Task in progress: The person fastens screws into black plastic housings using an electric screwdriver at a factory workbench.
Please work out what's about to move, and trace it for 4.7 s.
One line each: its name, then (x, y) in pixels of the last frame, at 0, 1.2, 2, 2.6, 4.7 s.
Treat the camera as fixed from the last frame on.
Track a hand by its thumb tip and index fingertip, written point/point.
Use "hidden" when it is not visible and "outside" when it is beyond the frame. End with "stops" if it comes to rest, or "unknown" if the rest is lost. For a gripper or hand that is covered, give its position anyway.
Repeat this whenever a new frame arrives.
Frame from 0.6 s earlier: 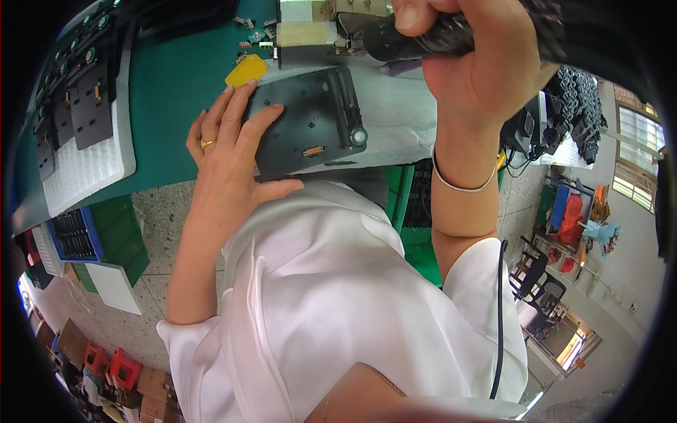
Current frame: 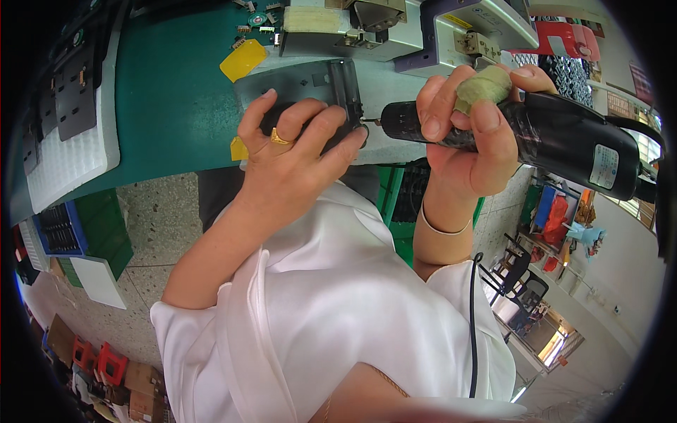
black electric screwdriver: (524, 135) (520, 134) (574, 67) (544, 168) (584, 168)
left hand: (340, 154)/(359, 137) (337, 153)/(349, 141) (340, 148)/(357, 142) (326, 139)/(354, 135) (316, 136)/(349, 138)
right hand: (487, 112)/(527, 57) (447, 105)/(488, 61) (520, 12)/outside (528, 171)/(577, 115) (589, 155)/(610, 143)

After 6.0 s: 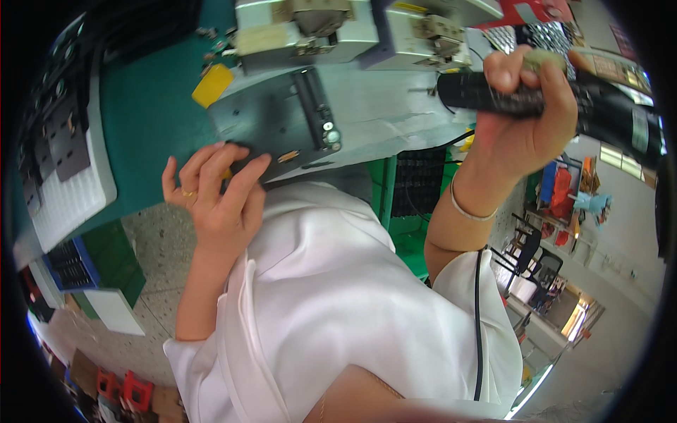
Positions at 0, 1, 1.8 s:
black electric screwdriver: (555, 106) (427, 147) (568, 131)
left hand: (247, 182)/(266, 164) (274, 174)/(281, 164) (283, 169)/(284, 160)
right hand: (551, 72)/(563, 40) (315, 141)/(371, 77) (571, 108)/(591, 97)

